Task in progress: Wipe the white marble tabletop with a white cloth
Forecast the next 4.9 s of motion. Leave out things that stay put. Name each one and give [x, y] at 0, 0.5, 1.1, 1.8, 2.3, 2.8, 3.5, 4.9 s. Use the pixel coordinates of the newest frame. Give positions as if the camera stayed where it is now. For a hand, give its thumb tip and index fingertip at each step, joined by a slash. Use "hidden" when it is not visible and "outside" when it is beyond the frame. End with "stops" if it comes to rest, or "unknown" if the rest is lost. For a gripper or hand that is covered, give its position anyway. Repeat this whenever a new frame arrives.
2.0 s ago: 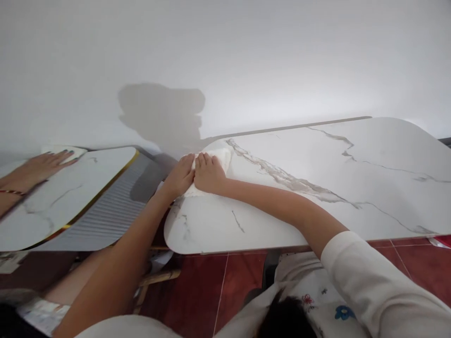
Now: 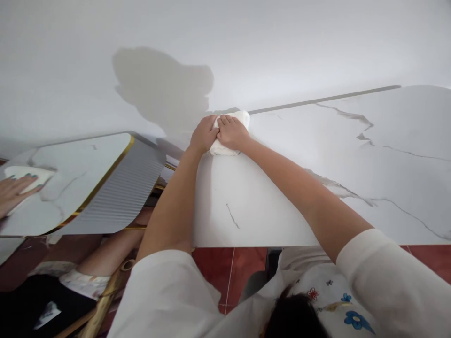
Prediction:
white cloth: [228, 132] [228, 126] [226, 150] [235, 211] [259, 181] [257, 140] [257, 121] [316, 193]
left hand: [217, 128]/[220, 118] [220, 119]/[222, 111] [219, 146]/[221, 130] [227, 207]/[224, 179] [250, 180]/[249, 158] [251, 136]/[255, 122] [251, 116]/[254, 106] [303, 189]/[298, 164]
right hand: [218, 132]/[218, 119] [219, 122]/[218, 112] [218, 150]/[217, 134] [225, 215]/[223, 187] [252, 186]/[245, 164] [253, 138]/[249, 124] [252, 118]/[250, 106] [311, 196]/[297, 172]

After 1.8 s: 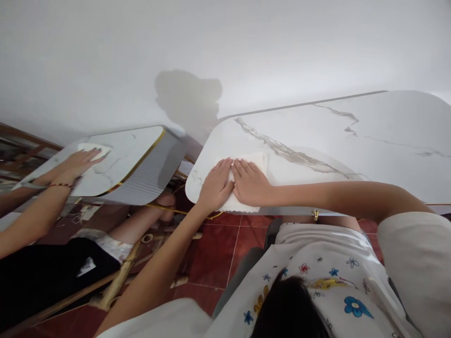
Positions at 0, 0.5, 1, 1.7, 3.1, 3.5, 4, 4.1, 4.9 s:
white cloth: [240, 184] [261, 163] [262, 133] [263, 118] [306, 173] [302, 140] [295, 111] [294, 111] [298, 138]
left hand: [234, 179]/[233, 160] [254, 162]/[254, 145] [257, 129]/[261, 118] [258, 114]/[262, 106] [295, 167]/[293, 150] [294, 135]/[295, 124] [292, 107]/[294, 101] [292, 105]/[295, 100] [294, 135]/[296, 122]
right hand: [232, 184]/[232, 164] [254, 165]/[251, 149] [258, 130]/[256, 119] [259, 115]/[258, 106] [300, 172]/[291, 155] [297, 138]/[291, 125] [297, 105]/[296, 104] [297, 103]/[296, 103] [298, 133]/[298, 121]

